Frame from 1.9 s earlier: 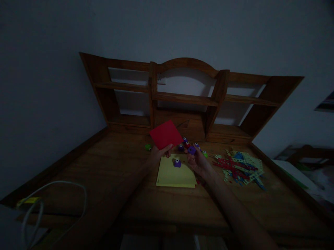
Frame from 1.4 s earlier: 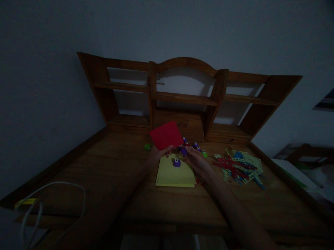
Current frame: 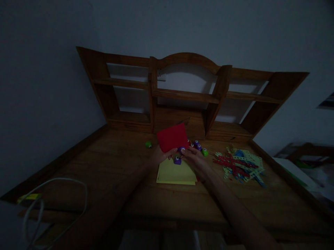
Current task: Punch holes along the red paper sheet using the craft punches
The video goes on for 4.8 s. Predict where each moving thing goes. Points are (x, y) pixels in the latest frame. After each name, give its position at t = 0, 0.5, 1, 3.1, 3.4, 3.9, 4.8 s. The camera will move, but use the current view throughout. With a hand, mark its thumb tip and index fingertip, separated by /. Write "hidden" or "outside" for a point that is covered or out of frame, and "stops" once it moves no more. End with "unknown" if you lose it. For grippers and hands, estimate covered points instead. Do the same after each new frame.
red paper sheet: (173, 138) (173, 139) (174, 139) (169, 133) (169, 133) (168, 131) (162, 129)
purple craft punch: (181, 151) (181, 152) (182, 152) (190, 150) (188, 152) (189, 150) (183, 155)
left hand: (176, 149)/(173, 154) (177, 152)/(174, 155) (178, 150)/(176, 154) (170, 141)/(172, 148) (169, 141)/(170, 150) (169, 140)/(172, 147) (168, 139)/(168, 144)
right hand: (182, 151)/(182, 148) (182, 151)/(181, 149) (182, 150)/(182, 150) (192, 144)/(189, 153) (191, 147)/(188, 147) (191, 145)/(189, 148) (183, 158)/(182, 152)

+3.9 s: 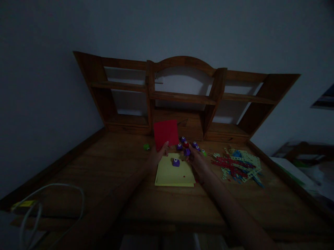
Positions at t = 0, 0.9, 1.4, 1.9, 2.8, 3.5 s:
red paper sheet: (166, 133) (159, 131) (165, 134) (171, 138) (171, 139) (155, 133)
purple craft punch: (187, 152) (181, 157) stops
left hand: (167, 143)/(170, 149) (167, 141)/(166, 146) (169, 144)/(165, 149) (172, 148)/(168, 155) (172, 149)/(169, 155) (162, 139)/(163, 145)
right hand: (189, 147)/(187, 150) (182, 160)/(180, 154) (184, 151)/(183, 150) (182, 150)/(182, 148) (183, 151)/(184, 143) (190, 149)/(188, 146)

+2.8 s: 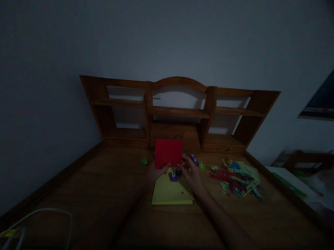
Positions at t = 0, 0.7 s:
red paper sheet: (169, 153) (152, 147)
left hand: (169, 164)/(166, 169) (159, 153)/(160, 159)
right hand: (181, 165)/(181, 157) (187, 163)/(185, 160)

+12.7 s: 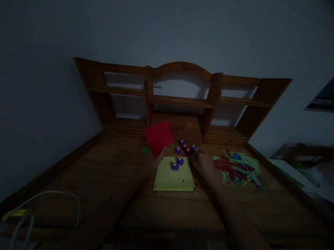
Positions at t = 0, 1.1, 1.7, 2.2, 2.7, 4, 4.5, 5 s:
red paper sheet: (159, 138) (160, 138) (161, 138) (164, 140) (166, 140) (167, 141) (158, 135) (148, 132)
left hand: (165, 148)/(165, 152) (166, 149)/(164, 154) (166, 149)/(165, 154) (168, 151)/(167, 156) (171, 153)/(166, 158) (171, 153)/(169, 155) (163, 145)/(164, 149) (154, 140)/(157, 149)
right hand: (193, 157)/(194, 153) (192, 157)/(194, 155) (191, 156)/(194, 155) (192, 155)/(194, 155) (181, 156)/(182, 148) (184, 155)/(183, 157) (183, 157)/(182, 157) (182, 158)/(180, 158)

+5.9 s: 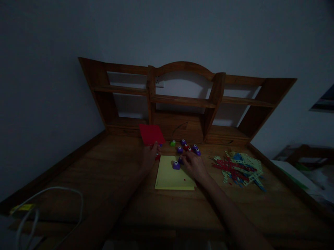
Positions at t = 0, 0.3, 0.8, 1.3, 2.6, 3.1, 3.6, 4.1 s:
red paper sheet: (152, 135) (152, 135) (151, 135) (152, 132) (171, 142) (169, 138) stops
left hand: (157, 142)/(160, 150) (156, 143)/(159, 150) (157, 142)/(160, 150) (156, 141)/(160, 148) (172, 152)/(170, 160) (171, 151)/(171, 156) stops

